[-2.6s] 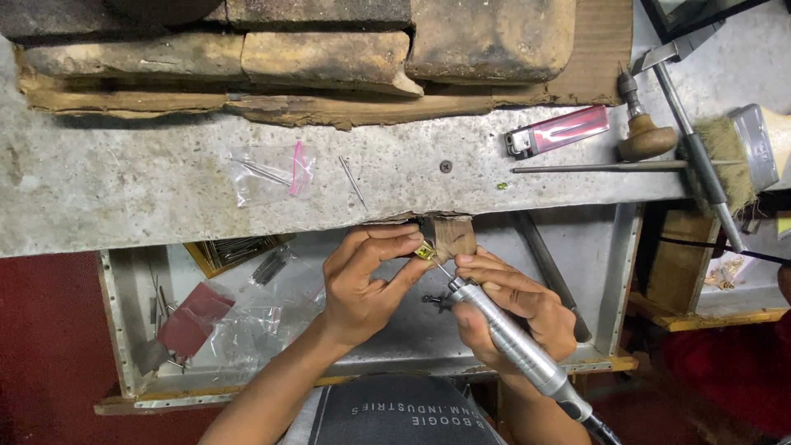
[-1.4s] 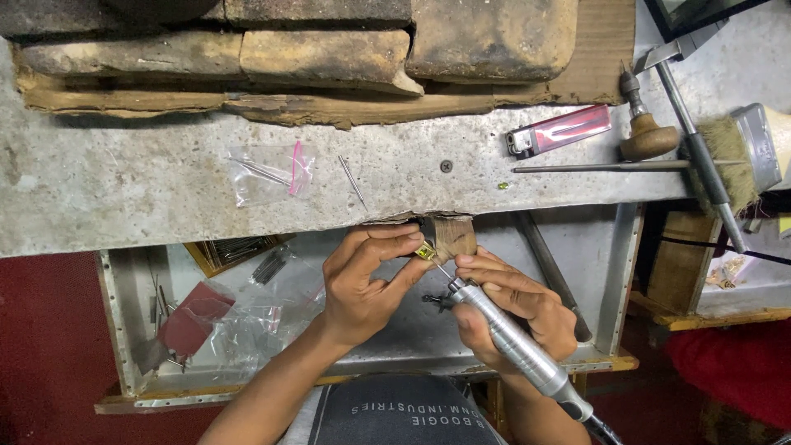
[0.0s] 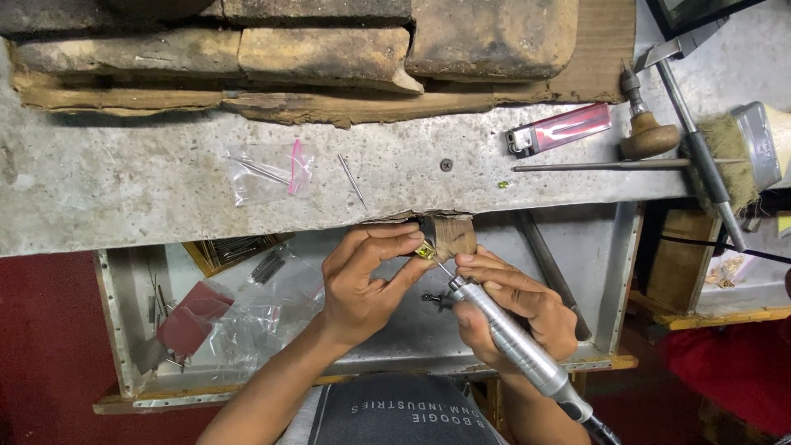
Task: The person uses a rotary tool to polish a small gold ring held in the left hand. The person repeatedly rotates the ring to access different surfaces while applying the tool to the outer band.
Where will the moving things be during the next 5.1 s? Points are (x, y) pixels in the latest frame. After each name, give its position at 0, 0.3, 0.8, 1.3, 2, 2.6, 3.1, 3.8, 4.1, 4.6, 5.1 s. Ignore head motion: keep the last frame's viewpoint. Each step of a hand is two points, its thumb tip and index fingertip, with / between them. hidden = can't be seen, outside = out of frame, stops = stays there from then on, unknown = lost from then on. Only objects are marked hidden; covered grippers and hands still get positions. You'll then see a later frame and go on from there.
gold ring with green stones: (425, 251) (424, 251) (425, 252) (425, 252) (425, 251) (426, 251) (426, 251) (426, 251) (426, 251) (426, 254) (418, 270)
silver rotary tool handpiece: (517, 341) (517, 341) (516, 340) (516, 340) (516, 341) (517, 342) (517, 341) (517, 342) (517, 342) (535, 340) (575, 338)
left hand: (430, 260)/(414, 239) (430, 260)/(414, 239) (431, 261)/(414, 240) (431, 263)/(414, 240) (430, 261)/(414, 240) (430, 261)/(414, 241) (428, 260)/(414, 241) (427, 259)/(415, 242) (428, 260)/(414, 241) (430, 260)/(417, 244) (429, 319)/(443, 293)
right hand: (456, 315)/(477, 275) (457, 312)/(476, 278) (456, 309)/(476, 279) (455, 310)/(473, 278) (454, 308)/(481, 275) (456, 313)/(477, 276) (456, 311)/(482, 279) (458, 315)/(477, 279) (457, 315)/(485, 284) (485, 310)/(503, 285) (544, 315)/(555, 295)

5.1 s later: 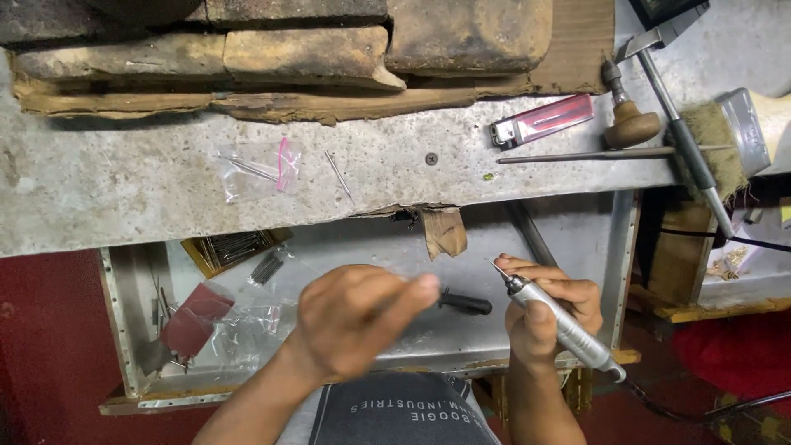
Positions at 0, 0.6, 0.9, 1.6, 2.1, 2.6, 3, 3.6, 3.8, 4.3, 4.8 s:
gold ring with green stones: (407, 263) (396, 283) (386, 297) (396, 309) (406, 308) (416, 317) (417, 321) (427, 331) (426, 328) (426, 324) (422, 330)
silver rotary tool handpiece: (564, 326) (500, 265) (493, 241) stops
left hand: (417, 310)/(429, 284) (392, 298)/(392, 285) (382, 303)/(384, 313) (396, 329)/(391, 311) (401, 328)/(403, 313) (411, 339)/(415, 320) (412, 344)/(417, 322) (423, 354)/(423, 336) (421, 352)/(422, 332) (425, 349)/(420, 331) (423, 354)/(408, 317)
right hand: (533, 304)/(544, 286) (475, 253)/(473, 255) (475, 258)/(473, 253) (490, 192)/(497, 170) (453, 309)/(459, 303) (426, 335)/(427, 326) (432, 337)/(426, 322) (441, 349)/(442, 332) (439, 345)/(437, 328) (439, 337)/(441, 329) (440, 345)/(436, 335)

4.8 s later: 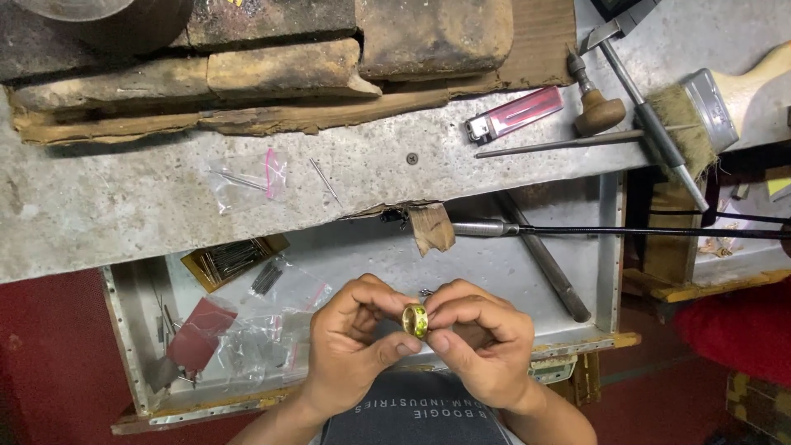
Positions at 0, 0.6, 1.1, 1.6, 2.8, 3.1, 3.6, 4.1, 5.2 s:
gold ring with green stones: (415, 320) (418, 332) (417, 331) (420, 330) (421, 326) (423, 331) (428, 336) (429, 338) (423, 329)
left hand: (418, 342)/(401, 309) (410, 342)/(415, 313) (414, 337)/(416, 313) (424, 355)/(418, 307) (415, 348)/(419, 329) (413, 351)/(420, 335) (418, 358)/(422, 337) (422, 359)/(425, 337) (419, 349)/(418, 335)
right hand: (433, 332)/(429, 324) (433, 344)/(429, 327) (433, 343)/(429, 326) (436, 343)/(434, 326) (430, 350)/(431, 324) (429, 357)/(429, 317) (451, 342)/(441, 324) (441, 352)/(439, 328) (436, 345)/(434, 325)

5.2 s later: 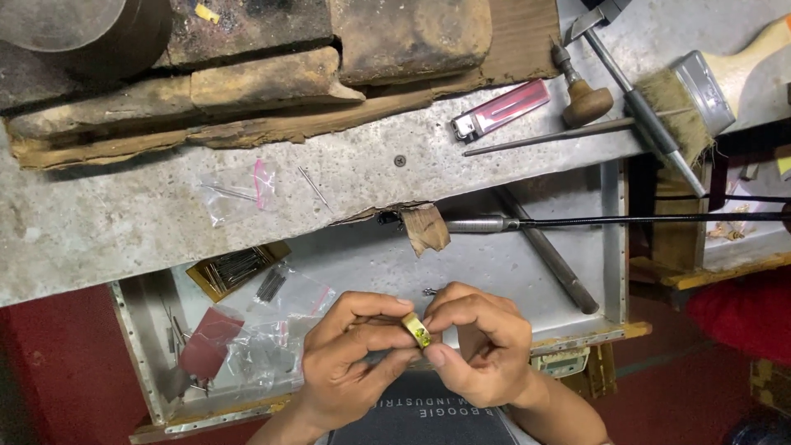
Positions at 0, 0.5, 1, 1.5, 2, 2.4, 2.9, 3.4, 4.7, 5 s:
gold ring with green stones: (417, 330) (407, 322) (411, 325) (409, 328) (409, 330) (411, 332) (414, 332) (409, 330) (423, 336) (428, 342)
left hand: (414, 350)/(413, 336) (411, 333)/(380, 314) (413, 329)/(397, 314) (412, 347)/(396, 305) (414, 351)/(402, 306) (411, 353)/(401, 309) (415, 347)/(400, 317) (408, 349)/(394, 312) (420, 341)/(410, 327) (439, 359)/(412, 324)
right hand: (428, 345)/(428, 326) (424, 334)/(426, 320) (420, 333)/(428, 323) (423, 345)/(431, 323) (425, 346)/(419, 328) (417, 348)/(430, 332) (423, 345)/(432, 327) (424, 344)/(424, 326) (428, 341)/(420, 337) (440, 345)/(430, 347)

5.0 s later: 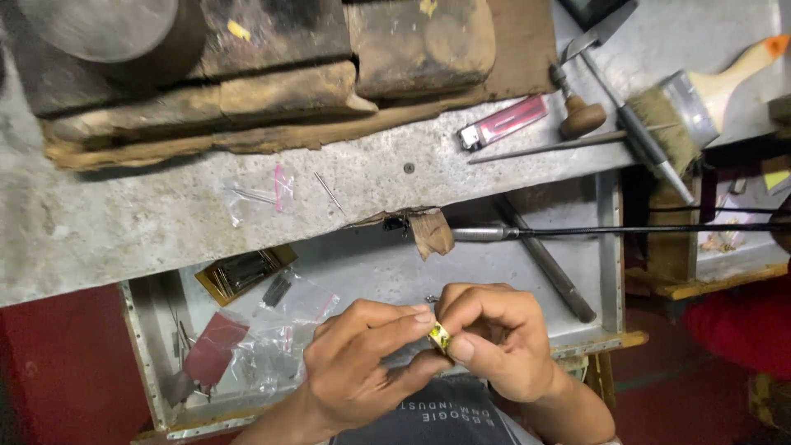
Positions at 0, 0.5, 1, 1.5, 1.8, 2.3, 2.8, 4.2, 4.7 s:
gold ring with green stones: (439, 337) (439, 350) (442, 357) stops
left hand: (448, 354)/(424, 320) (460, 381)/(423, 324) (459, 398)/(427, 328) (443, 380)/(418, 359) (449, 388)/(417, 358) (450, 389)/(418, 359) (442, 383)/(431, 351) (444, 377)/(436, 346) (443, 375)/(431, 335)
right hand: (451, 340)/(440, 343) (463, 364)/(442, 352) (466, 374)/(442, 359) (471, 367)/(444, 350) (467, 376)/(458, 343) (469, 377)/(458, 344) (466, 374)/(464, 347) (461, 383)/(465, 368) (461, 388)/(465, 367)

